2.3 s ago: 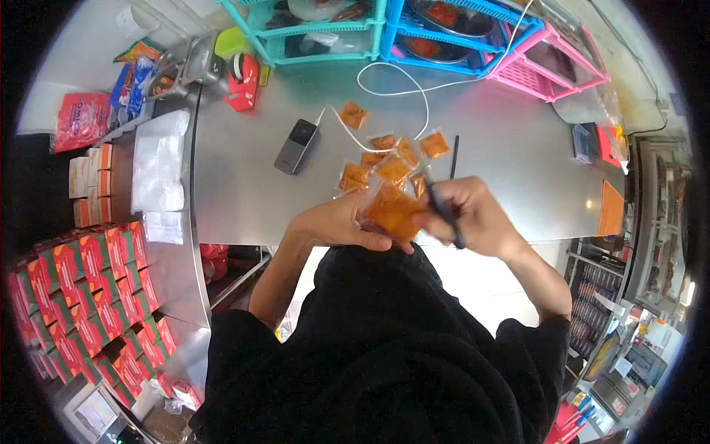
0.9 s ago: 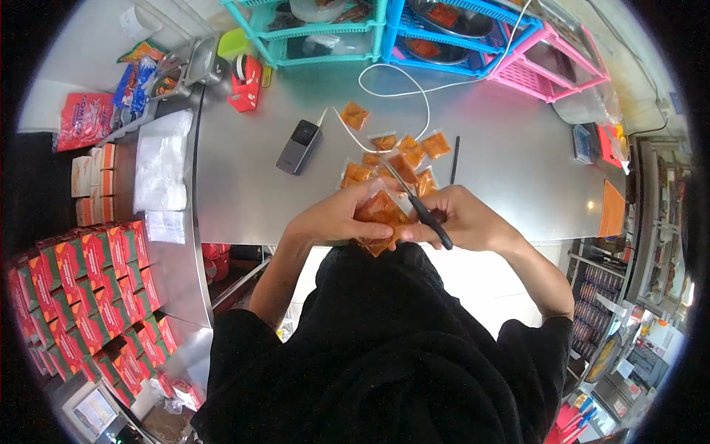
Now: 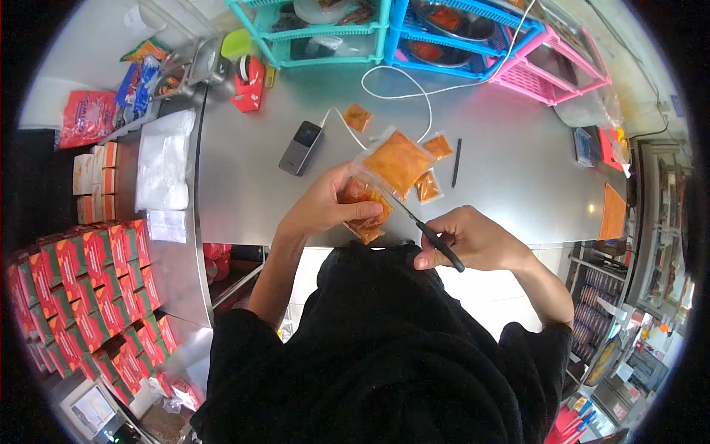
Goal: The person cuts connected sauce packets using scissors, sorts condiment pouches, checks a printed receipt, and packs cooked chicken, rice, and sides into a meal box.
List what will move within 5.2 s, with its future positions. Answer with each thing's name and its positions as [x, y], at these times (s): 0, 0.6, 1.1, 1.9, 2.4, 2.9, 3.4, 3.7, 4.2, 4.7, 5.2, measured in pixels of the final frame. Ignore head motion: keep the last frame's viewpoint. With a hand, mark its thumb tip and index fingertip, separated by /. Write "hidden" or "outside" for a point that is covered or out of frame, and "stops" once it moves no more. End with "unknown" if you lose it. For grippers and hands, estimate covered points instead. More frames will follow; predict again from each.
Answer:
black-handled scissors: [426, 230] [419, 207] [455, 218] [420, 227] [412, 209] [488, 167] [481, 163] stops
strip of orange sauce packets: [368, 205] [378, 219] [365, 201] [366, 213] [378, 218] hidden hidden hidden hidden hidden hidden
left hand: [380, 211]/[385, 176] [400, 225]/[407, 182] [370, 212]/[378, 190] [383, 225]/[393, 185] [400, 230]/[410, 195] [423, 160]/[422, 137] unknown
right hand: [417, 265]/[441, 261] [401, 234]/[421, 237] [439, 243]/[447, 234] [410, 267]/[440, 254] [397, 232]/[429, 234] [479, 175]/[502, 166] [443, 100]/[460, 94] outside outside outside outside

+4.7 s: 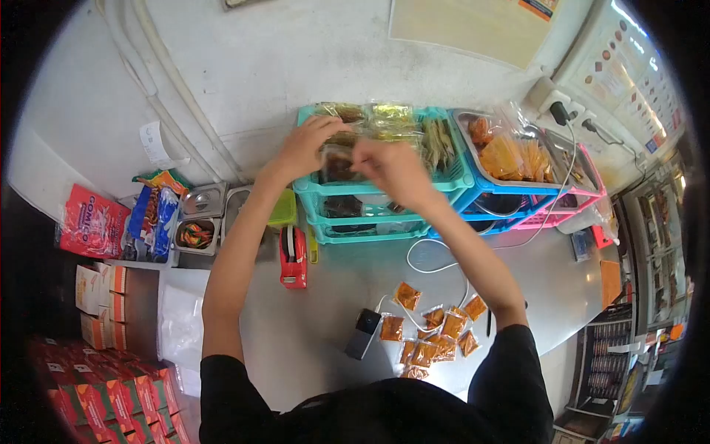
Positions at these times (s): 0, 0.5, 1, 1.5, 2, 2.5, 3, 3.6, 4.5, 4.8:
bunch of green sauce pouches: [390, 129] [399, 145] [391, 139] [386, 143] [405, 80] [398, 139] [392, 149] [416, 146] [400, 136] [399, 133]
bunch of dark green sauce pouches: [438, 144] [438, 144] [438, 144] [438, 144] [438, 144] [438, 144] [440, 148] [442, 153] [431, 147] [461, 125]
left hand: [335, 157]/[346, 131] [337, 169]/[337, 134] [374, 112]/[379, 105] [389, 114]/[388, 107] [338, 55]/[345, 59] [400, 159]/[398, 106] [382, 170]/[378, 135] [407, 154]/[411, 122] [390, 163]/[391, 162] [391, 161]/[395, 159]
right hand: [363, 168]/[362, 160] [397, 152]/[400, 109] [399, 175]/[399, 126] [398, 169]/[398, 136] [411, 96]/[414, 66] [409, 154]/[397, 118] [411, 175]/[395, 139] [433, 141]/[445, 135] [437, 127]/[441, 121] [467, 108]/[457, 93]

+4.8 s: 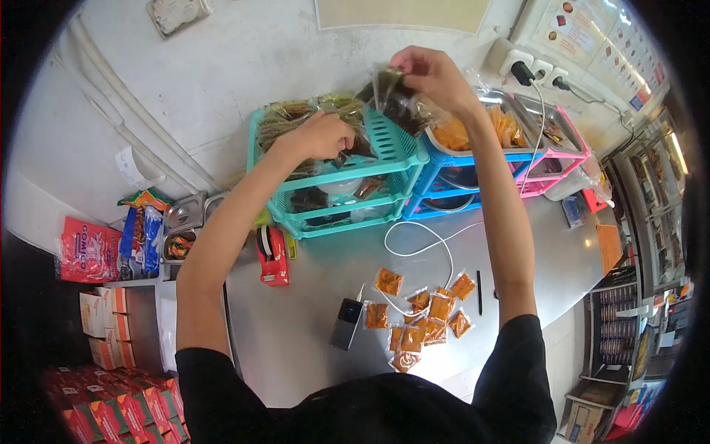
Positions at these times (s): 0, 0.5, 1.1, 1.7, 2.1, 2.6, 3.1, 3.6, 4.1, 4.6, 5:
bunch of dark green sauce pouches: [399, 100] [364, 144] [361, 155] [362, 142] [368, 145] [370, 153] stops
round translucent plastic container: [341, 189] [341, 189] [341, 189] [341, 189] [341, 189] [341, 189] [341, 189] [331, 194] [311, 386] outside outside
brown sauce packet: hidden hidden hidden hidden hidden hidden [381, 189] [373, 250] hidden hidden hidden
left hand: [340, 148]/[344, 147] [333, 128]/[340, 123] [342, 168]/[344, 140] [348, 152]/[353, 121] [356, 158]/[356, 125] [306, 232]/[299, 219] [316, 197]/[295, 199] [317, 184]/[310, 182] [303, 399]/[295, 390] outside outside
right hand: [405, 81]/[392, 69] [366, 128]/[345, 121] [370, 169]/[357, 135] [378, 143]/[381, 124] [372, 212]/[381, 186] [339, 190]/[350, 167] [388, 202]/[392, 197] [377, 244]/[378, 239] [324, 369]/[325, 360] outside outside

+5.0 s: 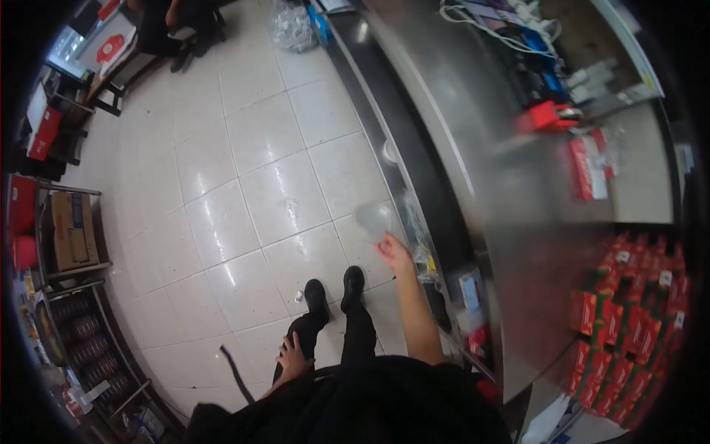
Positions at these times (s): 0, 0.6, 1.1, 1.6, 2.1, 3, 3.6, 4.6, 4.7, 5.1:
left hand: [314, 353]/[292, 334] [308, 309]/[297, 301] [315, 346]/[313, 335] [387, 406]/[389, 399] outside outside outside outside stops
right hand: [385, 232]/[384, 235] [387, 190]/[380, 194] [455, 394]/[452, 389] outside outside outside outside outside outside outside

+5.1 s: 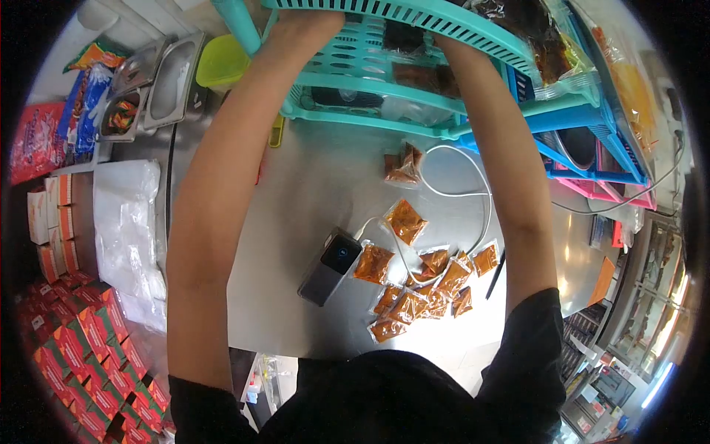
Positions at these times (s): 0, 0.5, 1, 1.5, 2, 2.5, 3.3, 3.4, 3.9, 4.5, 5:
bunch of brown sauce packets: [419, 77] [419, 77] [419, 77] [419, 77] [423, 77] [408, 66] [404, 68] [404, 67] [403, 64] stops
left hand: [339, 12]/outside outside [339, 3]/outside [337, 14]/[331, 9] [356, 26]/[348, 23] [398, 65]/[394, 51] [416, 70]/[399, 48] [410, 60]/[392, 38] [400, 40]/[392, 30] outside [362, 11]/[353, 3]
right hand: [396, 11]/[396, 1] [402, 23]/[402, 15] [356, 9]/outside [365, 12]/outside [447, 60]/[450, 34] [439, 44]/[443, 35] [441, 37]/[451, 12] unknown

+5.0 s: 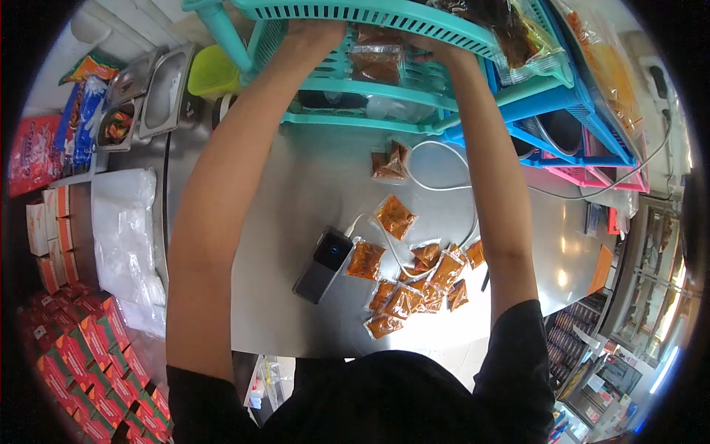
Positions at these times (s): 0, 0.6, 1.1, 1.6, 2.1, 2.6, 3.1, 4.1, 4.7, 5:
orange sauce packet: [395, 216] [395, 216] [395, 216] [395, 216] [395, 216] [395, 216] [395, 216] [372, 266] hidden hidden
brown sauce packet: [389, 162] [389, 162] [389, 162] [389, 162] [389, 162] [352, 82] [307, 47] [307, 47] hidden hidden
bunch of brown sauce packets: [377, 62] [362, 59] [341, 55] [313, 52] [313, 52] [313, 52] hidden hidden hidden hidden
left hand: [341, 16]/[333, 9] [332, 39]/[323, 35] [299, 64]/[291, 64] [279, 84]/[277, 85] [344, 200]/[342, 199] [341, 217]/[342, 215] [314, 256]/[316, 253] [389, 279]/[386, 267] [448, 45]/[443, 21] [432, 26]/[427, 5]

